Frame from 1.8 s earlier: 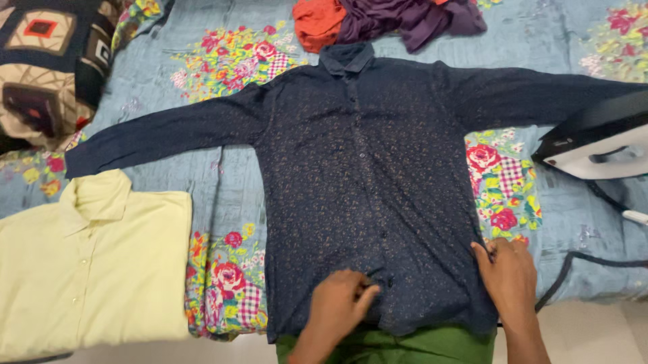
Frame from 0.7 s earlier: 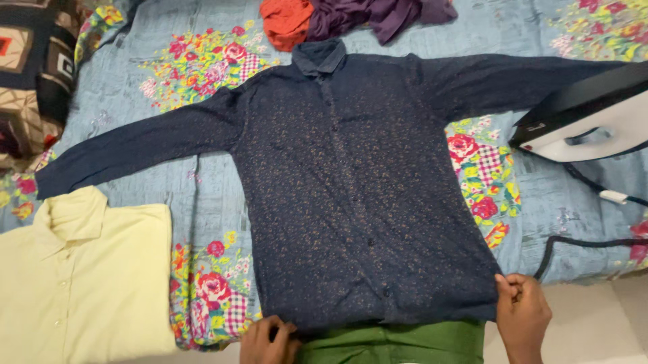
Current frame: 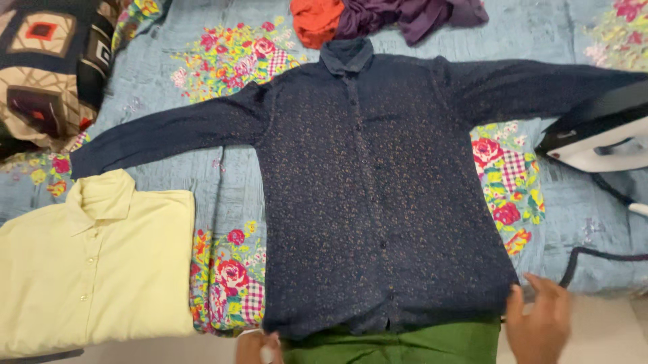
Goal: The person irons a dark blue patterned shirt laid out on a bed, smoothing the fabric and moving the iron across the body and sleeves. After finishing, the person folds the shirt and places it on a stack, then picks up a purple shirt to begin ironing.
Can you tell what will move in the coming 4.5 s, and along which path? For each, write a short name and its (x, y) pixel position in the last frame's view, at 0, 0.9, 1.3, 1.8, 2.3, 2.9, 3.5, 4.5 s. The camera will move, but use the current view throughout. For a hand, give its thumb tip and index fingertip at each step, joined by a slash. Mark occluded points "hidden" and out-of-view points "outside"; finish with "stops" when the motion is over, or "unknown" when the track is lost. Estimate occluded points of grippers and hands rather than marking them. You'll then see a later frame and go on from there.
dark blue patterned shirt: (370, 184) (370, 184) (370, 184) (370, 184) (370, 184) (376, 140) (356, 129) (368, 187)
left hand: (274, 329)/(272, 336) (351, 152)/(337, 122) (337, 112)/(327, 82) (297, 105)/(289, 77) (277, 146)/(271, 121) (74, 162)/(51, 180) (69, 157)/(58, 150) (212, 128)/(199, 107)
right hand: (509, 283)/(520, 272) (365, 151)/(371, 122) (370, 102)/(370, 80) (398, 82)/(410, 58) (322, 117)/(319, 90) (276, 112)/(270, 91) (276, 113)/(265, 91) (301, 102)/(302, 80)

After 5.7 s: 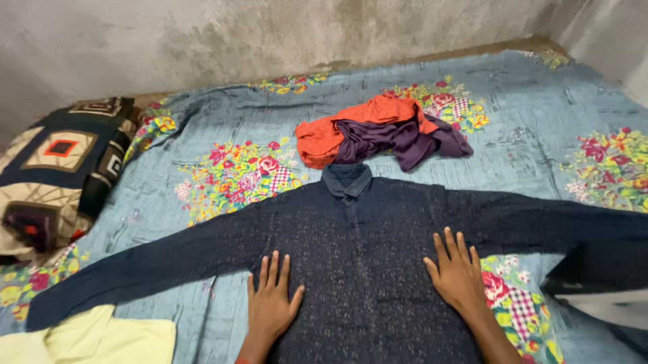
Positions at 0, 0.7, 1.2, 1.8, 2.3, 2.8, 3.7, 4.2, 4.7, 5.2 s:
white and black clothes iron: (602, 289) (602, 289) (602, 289) (602, 289) (602, 289) (638, 273) (398, 242) (399, 227) (417, 224) (441, 233)
left hand: (301, 288)/(286, 253) outside outside outside/(361, 353) outside/(398, 339) outside/(647, 295) (357, 229)/(352, 205) (361, 234)/(353, 210) stops
right hand: (426, 260)/(436, 232) outside outside outside/(410, 334) (473, 363)/(473, 338) (640, 296)/outside (394, 225)/(391, 192) (396, 216)/(397, 181) (419, 209)/(413, 177) (443, 221)/(439, 185)

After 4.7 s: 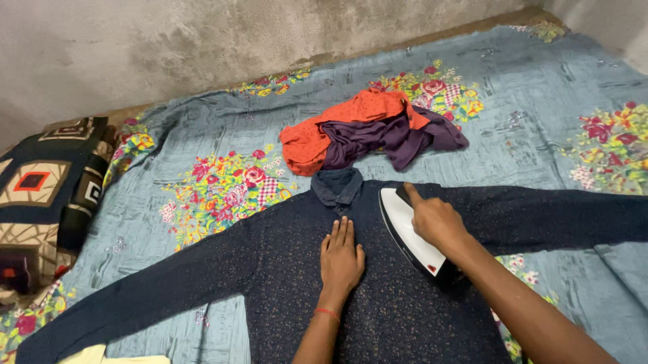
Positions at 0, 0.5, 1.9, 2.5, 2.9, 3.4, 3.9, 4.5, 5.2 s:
white and black clothes iron: (417, 235) (443, 242) (444, 268) (430, 284) (415, 312) (401, 300) (439, 309) (470, 300) (476, 357)
left hand: (358, 245)/(348, 220) (360, 246)/(350, 220) (372, 293)/(364, 258) (370, 289)/(361, 263) (371, 289)/(361, 263) (368, 293)/(362, 264) (378, 295)/(363, 265) (374, 292)/(360, 263) (380, 328)/(374, 295)
right hand: (419, 216)/(411, 181) (446, 227)/(439, 188) (444, 250)/(426, 210) (428, 265)/(414, 222) (408, 294)/(393, 249) (398, 280)/(383, 241) (439, 291)/(421, 249) (472, 281)/(456, 239) (476, 350)/(452, 296)

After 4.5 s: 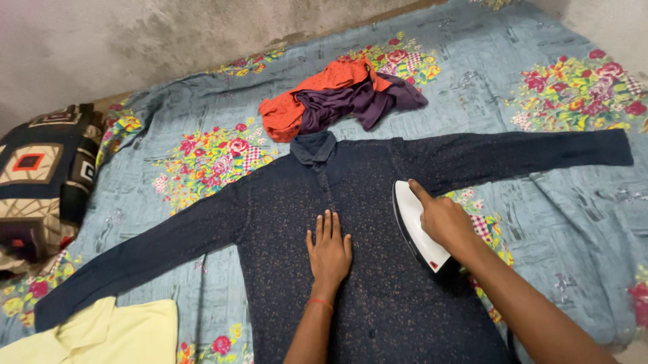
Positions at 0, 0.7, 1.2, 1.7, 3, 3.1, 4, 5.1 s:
white and black clothes iron: (425, 230) (428, 267) (396, 301) (412, 290) (442, 285) (408, 277) (417, 238) (461, 305)
left hand: (347, 236)/(333, 213) (352, 263)/(346, 237) (368, 294)/(356, 262) (381, 294)/(366, 265) (386, 299)/(374, 269) (360, 262)/(352, 241) (377, 254)/(358, 229) (406, 339)/(387, 301)
right hand: (427, 214)/(412, 181) (429, 263)/(408, 223) (399, 293)/(377, 248) (415, 281)/(398, 237) (446, 280)/(425, 235) (415, 268)/(392, 228) (413, 230)/(404, 189) (466, 296)/(444, 249)

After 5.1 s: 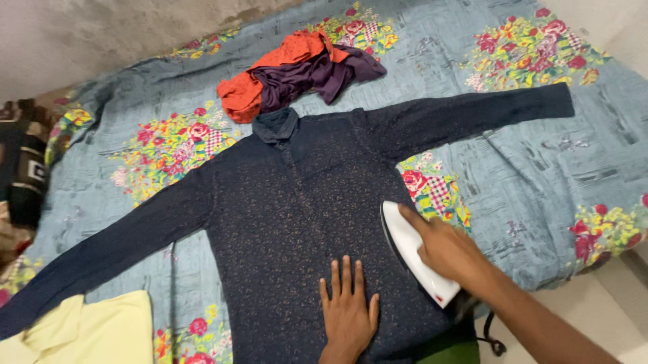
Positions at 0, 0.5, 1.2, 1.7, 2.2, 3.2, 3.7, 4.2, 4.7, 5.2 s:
white and black clothes iron: (423, 256) (415, 285) (398, 295) (377, 285) (410, 264) (328, 307) (302, 309) (274, 356) outside (323, 283)
left hand: (377, 295)/(357, 262) (373, 299)/(353, 265) (353, 297)/(336, 268) (360, 290)/(339, 260) (378, 300)/(358, 264) (289, 316)/(266, 291) (273, 334)/(251, 308) (236, 351)/(223, 329) outside/(184, 353) (284, 307)/(253, 288)
right hand: (428, 247)/(405, 206) (420, 279)/(390, 235) (401, 294)/(375, 246) (374, 288)/(358, 239) (416, 256)/(396, 215) (328, 301)/(298, 264) (299, 302)/(266, 269) (273, 356)/(236, 320) outside/(203, 342) (318, 273)/(299, 234)

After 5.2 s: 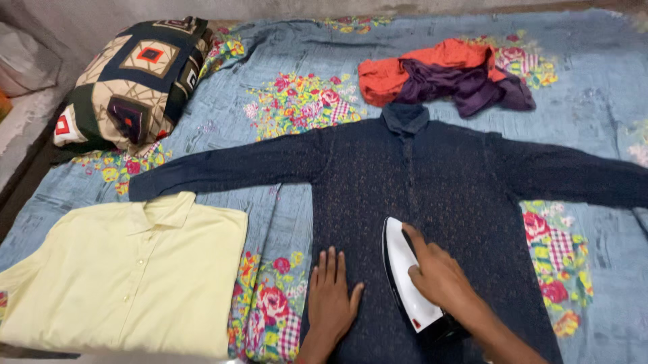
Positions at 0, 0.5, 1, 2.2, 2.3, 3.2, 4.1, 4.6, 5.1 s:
white and black clothes iron: (415, 278) (386, 273) (358, 274) (396, 216) (394, 207) (344, 228) (385, 178) (370, 162) (354, 157)
left hand: (361, 282)/(339, 252) (348, 285)/(319, 257) (324, 290)/(308, 259) (361, 244)/(342, 217) (361, 244)/(340, 217) (330, 260)/(311, 232) (353, 178)/(339, 155) (340, 168)/(322, 146) (328, 172)/(320, 148)
right hand: (414, 267)/(408, 223) (385, 266)/(376, 219) (356, 267)/(343, 222) (394, 203)/(392, 166) (390, 191)/(389, 156) (342, 219)/(327, 182) (386, 162)/(389, 130) (367, 145)/(367, 114) (353, 143)/(346, 116)

